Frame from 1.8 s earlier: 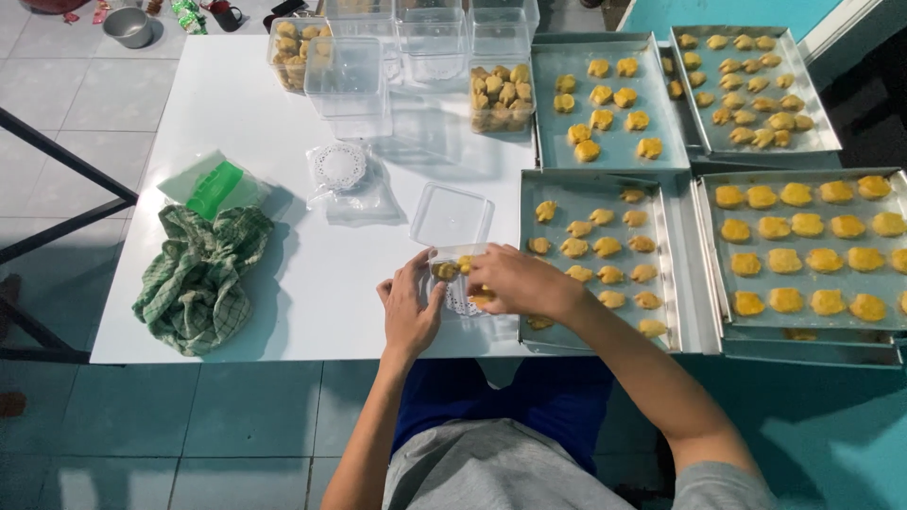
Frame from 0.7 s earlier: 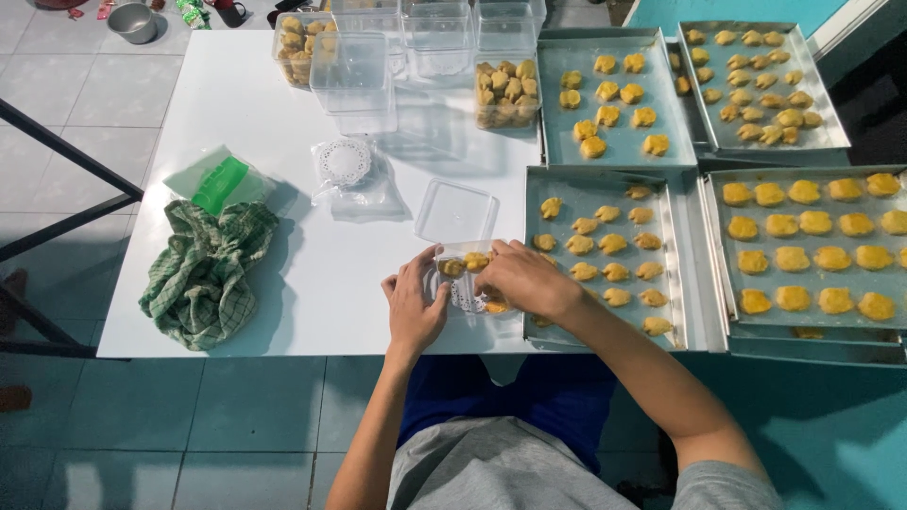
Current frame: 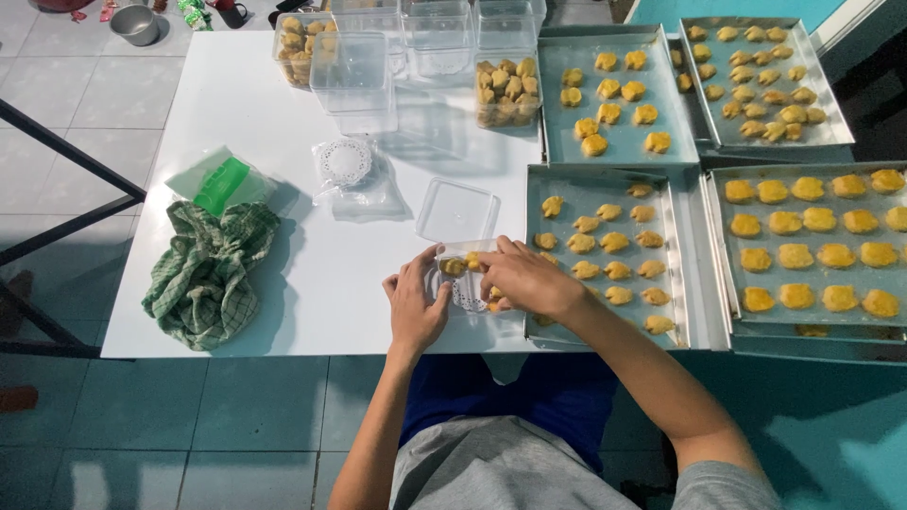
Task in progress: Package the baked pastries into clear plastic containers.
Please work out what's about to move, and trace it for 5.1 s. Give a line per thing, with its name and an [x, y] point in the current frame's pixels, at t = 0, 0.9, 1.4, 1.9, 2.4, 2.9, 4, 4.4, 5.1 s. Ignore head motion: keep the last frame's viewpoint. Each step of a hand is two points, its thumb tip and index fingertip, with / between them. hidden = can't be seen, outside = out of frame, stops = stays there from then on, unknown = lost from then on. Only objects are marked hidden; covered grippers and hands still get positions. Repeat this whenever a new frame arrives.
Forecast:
golden pastry: [551, 207] [551, 207] [551, 207] [551, 207] [551, 207] [556, 205] [458, 303] [457, 304] [468, 305]
right hand: [489, 312]/[484, 291] [492, 290]/[487, 301] [571, 254]/[566, 238] [577, 257]/[576, 232] [580, 217]/[561, 194] [570, 217]/[566, 194] [469, 308]/[455, 297] [465, 311]/[454, 295] [473, 309]/[466, 296]

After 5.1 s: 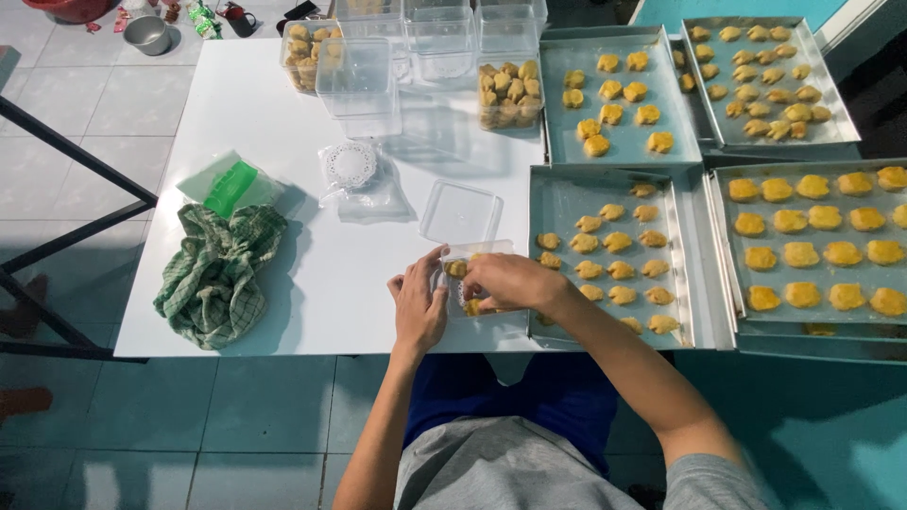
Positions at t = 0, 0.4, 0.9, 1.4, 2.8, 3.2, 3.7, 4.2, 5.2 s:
right hand: [477, 310]/[470, 297] [474, 302]/[467, 299] [490, 297]/[466, 298] [565, 276]/[564, 260] [558, 252]/[560, 237] [550, 239]/[539, 221] [551, 244]/[549, 226] [568, 239]/[551, 218] [584, 255]/[583, 239]

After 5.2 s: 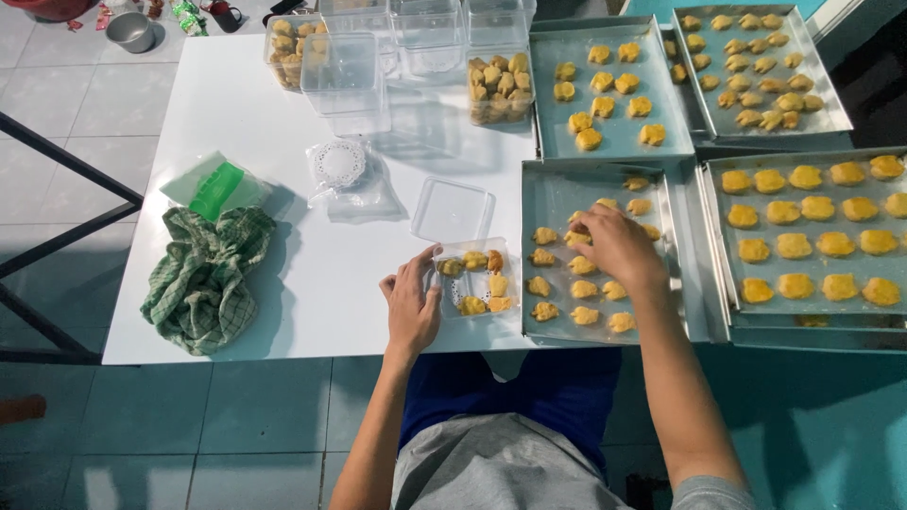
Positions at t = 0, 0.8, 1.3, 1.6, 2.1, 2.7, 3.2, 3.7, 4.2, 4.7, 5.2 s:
golden pastry: [544, 235] [541, 233] [540, 238] [462, 284] [449, 300] [450, 300] [499, 259] [523, 261] [550, 242] [553, 224] [554, 223]
left hand: [438, 290]/[441, 248] [436, 288]/[439, 247] [436, 287]/[438, 248] [434, 288]/[438, 248] [435, 286]/[437, 247] [434, 292]/[437, 250] [490, 350]/[458, 303] [466, 328]/[466, 304] [470, 333]/[465, 272] [472, 329]/[439, 256] [474, 329]/[440, 256]
right hand: [575, 249]/[574, 233] [543, 242]/[539, 226] [551, 244]/[543, 233] [469, 291]/[460, 282] [446, 299]/[442, 297] [453, 301]/[451, 291] [504, 263]/[511, 258] [528, 267]/[530, 260] [553, 245]/[553, 233] [555, 221]/[552, 215] [634, 213]/[626, 193]

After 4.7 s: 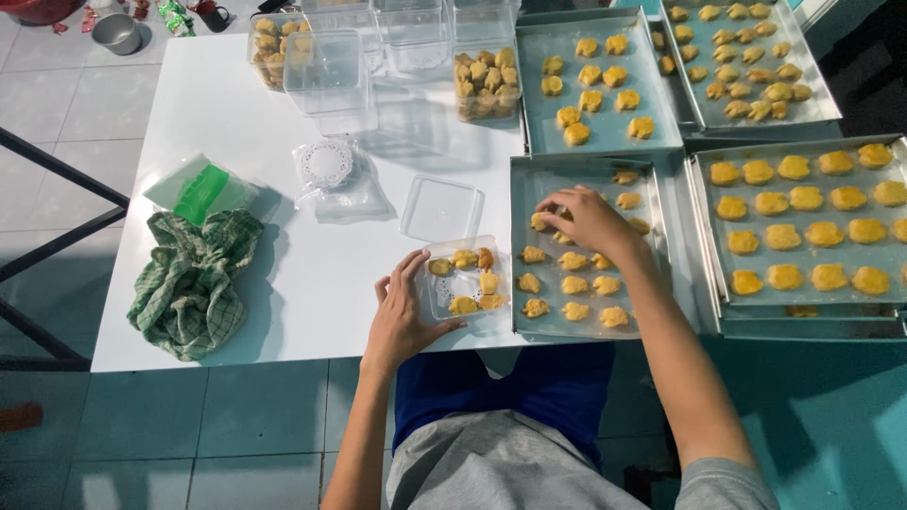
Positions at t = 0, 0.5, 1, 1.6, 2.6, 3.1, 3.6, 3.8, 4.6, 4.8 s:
golden pastry: [590, 202] [590, 202] [595, 203] [564, 206] [438, 302] stops
right hand: [541, 218]/[539, 212] [621, 208]/[613, 189] [602, 206]/[593, 185] [564, 222]/[564, 202] [442, 297]/[443, 288] [460, 288]/[445, 287] [516, 245]/[501, 235] [604, 245]/[575, 225] [541, 270]/[531, 252] [543, 269]/[533, 255]

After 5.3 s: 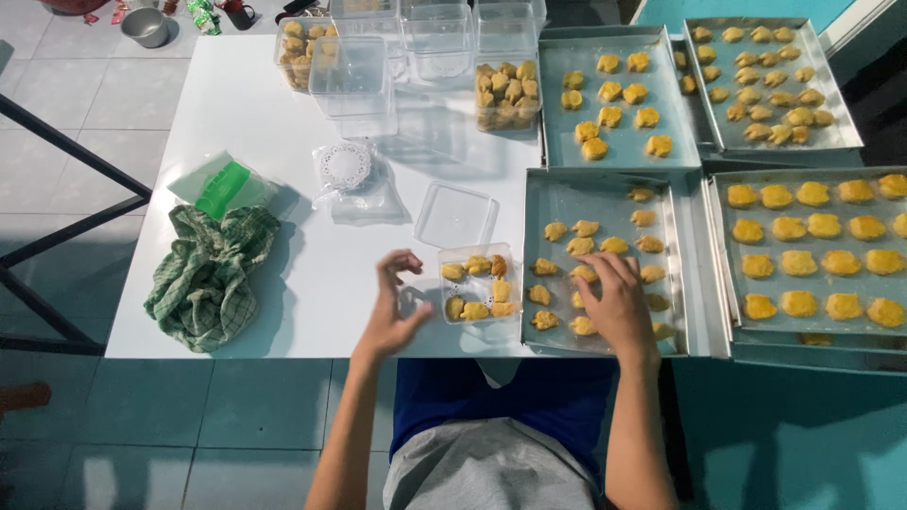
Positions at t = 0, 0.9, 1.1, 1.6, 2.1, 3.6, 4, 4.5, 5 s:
golden pastry: [585, 228] [585, 228] [585, 228] [589, 229] [592, 229] [455, 288] stops
left hand: [439, 306]/[409, 257] [478, 217]/[492, 196] [471, 213]/[476, 202] [456, 204]/[465, 199] stops
right hand: [578, 278]/[575, 261] [587, 281]/[592, 262] [588, 268]/[594, 248] [561, 248]/[564, 223] [592, 240]/[595, 223] [456, 305]/[464, 281] [469, 301]/[467, 283] stops

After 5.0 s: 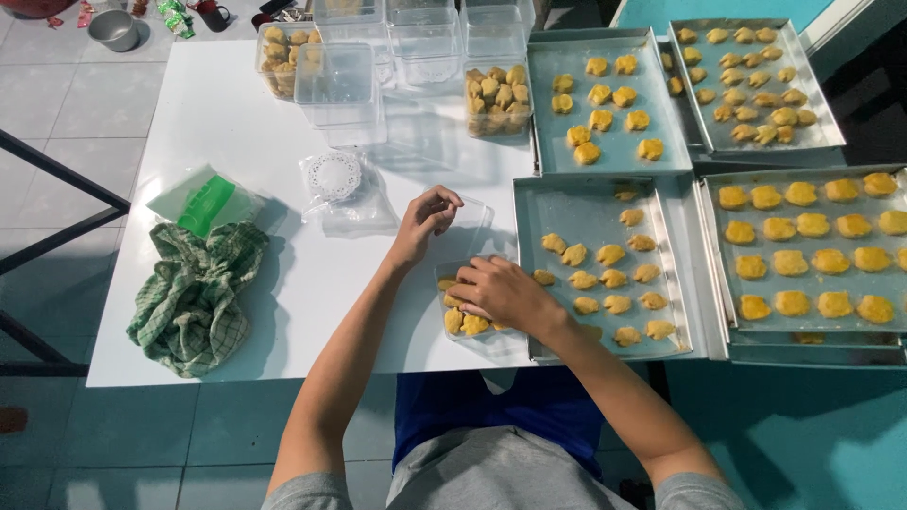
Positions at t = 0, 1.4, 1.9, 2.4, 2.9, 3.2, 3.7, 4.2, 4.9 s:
golden pastry: [452, 299] [456, 298] [456, 302] [465, 306] [471, 303] [567, 224] [538, 250] stops
right hand: [460, 307]/[457, 293] [461, 297]/[467, 292] [459, 304]/[462, 296] [475, 315]/[468, 298] [477, 315]/[469, 298] [567, 241]/[565, 221] [539, 260]/[540, 241] [558, 245]/[553, 228] [635, 213]/[637, 193]

